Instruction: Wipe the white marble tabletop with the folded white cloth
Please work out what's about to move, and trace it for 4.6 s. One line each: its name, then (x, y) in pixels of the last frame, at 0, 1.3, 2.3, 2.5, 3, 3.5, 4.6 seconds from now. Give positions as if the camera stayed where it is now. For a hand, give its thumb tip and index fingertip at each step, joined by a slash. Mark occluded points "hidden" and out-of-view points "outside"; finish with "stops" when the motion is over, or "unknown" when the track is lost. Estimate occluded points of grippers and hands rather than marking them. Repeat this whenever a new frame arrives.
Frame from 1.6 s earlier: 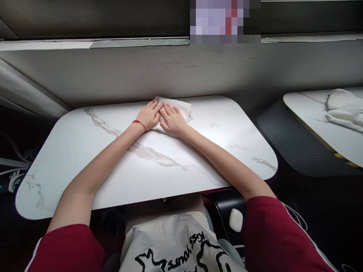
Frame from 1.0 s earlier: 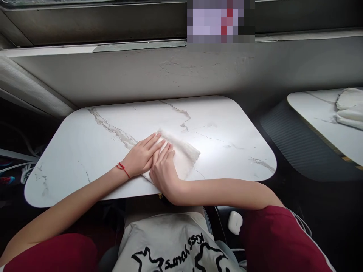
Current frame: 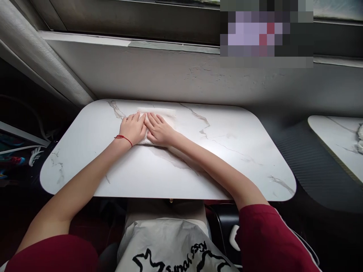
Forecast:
folded white cloth: (153, 126) (135, 125) (110, 158) (99, 170) (97, 154) (119, 114) (129, 126)
left hand: (143, 125)/(146, 115) (122, 116)/(123, 119) (106, 160)/(102, 147) (99, 175)/(90, 161) (94, 157)/(85, 145) (114, 111)/(110, 105) (122, 127)/(122, 117)
right hand: (148, 132)/(145, 119) (118, 132)/(122, 117) (100, 176)/(94, 156) (96, 190)/(86, 172) (89, 175)/(83, 156) (107, 124)/(106, 110) (116, 139)/(117, 121)

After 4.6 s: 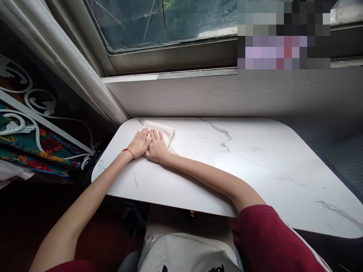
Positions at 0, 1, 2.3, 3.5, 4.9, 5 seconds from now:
folded white cloth: (155, 138) (148, 163) (179, 125) (197, 170) (221, 125) (221, 125)
left hand: (150, 139)/(150, 131) (146, 165)/(145, 152) (179, 124)/(178, 118) (202, 156)/(198, 157) (220, 113)/(220, 115) (220, 112)/(220, 115)
right hand: (145, 149)/(146, 134) (140, 180)/(136, 161) (174, 133)/(172, 127) (184, 180)/(183, 168) (221, 127)/(214, 125) (221, 127)/(214, 125)

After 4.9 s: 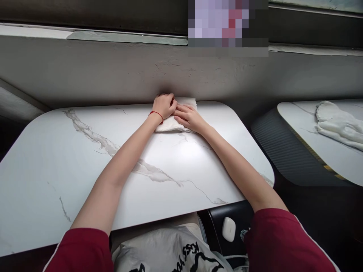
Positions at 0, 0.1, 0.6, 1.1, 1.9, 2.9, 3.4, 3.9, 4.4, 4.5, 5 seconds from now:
folded white cloth: (176, 115) (175, 115) (176, 115) (185, 130) (220, 165) (197, 117) (212, 115) (236, 148) (221, 139) (214, 132) (188, 115)
left hand: (173, 101)/(174, 104) (173, 100)/(174, 103) (171, 101)/(173, 103) (180, 111)/(181, 111) (219, 160)/(222, 143) (198, 113)/(197, 103) (214, 112)/(210, 102) (242, 145)/(240, 130) (223, 136)/(222, 123) (216, 128)/(215, 116) (186, 112)/(186, 104)
right hand: (175, 117)/(168, 116) (175, 117)/(169, 115) (176, 119)/(170, 116) (177, 135)/(177, 128) (220, 167)/(233, 149) (201, 116)/(203, 102) (218, 115)/(216, 103) (242, 149)/(243, 133) (225, 139)/(226, 126) (218, 131)/(219, 119) (190, 114)/(192, 103)

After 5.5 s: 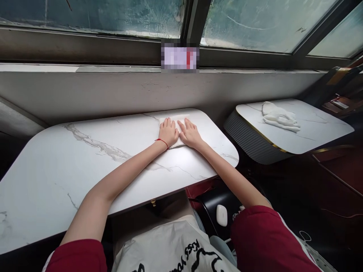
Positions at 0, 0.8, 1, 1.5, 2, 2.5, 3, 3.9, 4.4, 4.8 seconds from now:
folded white cloth: (176, 132) (183, 150) (174, 139) (150, 125) (151, 134) (161, 171) (155, 166) (111, 145) (98, 137) (99, 136)
left hand: (176, 129)/(173, 122) (182, 149)/(182, 139) (171, 138)/(173, 131) (148, 124)/(149, 117) (151, 136)/(150, 126) (162, 175)/(161, 158) (153, 167)/(152, 149) (108, 144)/(100, 132) (95, 138)/(87, 127) (95, 138)/(87, 127)
right hand: (180, 131)/(179, 121) (185, 152)/(184, 138) (174, 141)/(175, 129) (152, 126)/(152, 116) (154, 137)/(153, 126) (164, 179)/(159, 159) (155, 162)/(151, 154) (106, 142)/(99, 135) (94, 133)/(86, 130) (94, 134)/(87, 131)

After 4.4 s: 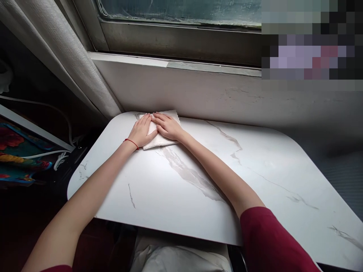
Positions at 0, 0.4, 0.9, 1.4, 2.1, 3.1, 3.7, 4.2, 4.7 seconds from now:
folded white cloth: (158, 129) (159, 129) (158, 129) (153, 136) (118, 197) (124, 149) (130, 123) stops
left hand: (156, 130)/(151, 117) (157, 130)/(152, 117) (156, 131)/(152, 117) (151, 138)/(147, 125) (114, 213)/(102, 190) (114, 143)/(116, 132) (122, 119)/(122, 113) (120, 118)/(120, 109) (120, 120)/(122, 112)
right hand: (157, 125)/(150, 120) (157, 126)/(151, 121) (157, 126)/(151, 121) (151, 134)/(147, 127) (109, 210)/(104, 188) (116, 144)/(119, 132) (125, 120)/(123, 114) stops

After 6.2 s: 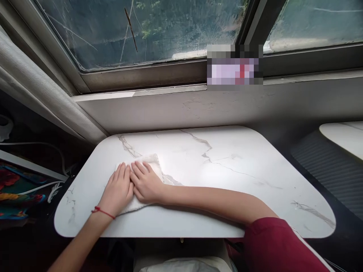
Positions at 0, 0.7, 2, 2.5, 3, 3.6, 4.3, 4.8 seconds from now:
folded white cloth: (137, 184) (161, 143) (169, 155) (190, 181) (187, 160) (187, 137) (187, 137) (192, 143)
left hand: (129, 182)/(131, 164) (155, 140)/(154, 134) (164, 152)/(164, 143) (186, 179)/(186, 162) (183, 158)/(183, 147) (182, 134)/(183, 130) (182, 134)/(183, 130) (190, 141)/(189, 134)
right hand: (132, 186)/(129, 170) (158, 143)/(153, 136) (168, 156)/(163, 147) (188, 185)/(179, 168) (185, 163)/(178, 152) (186, 136)/(180, 132) (186, 137)/(180, 132) (192, 145)/(186, 137)

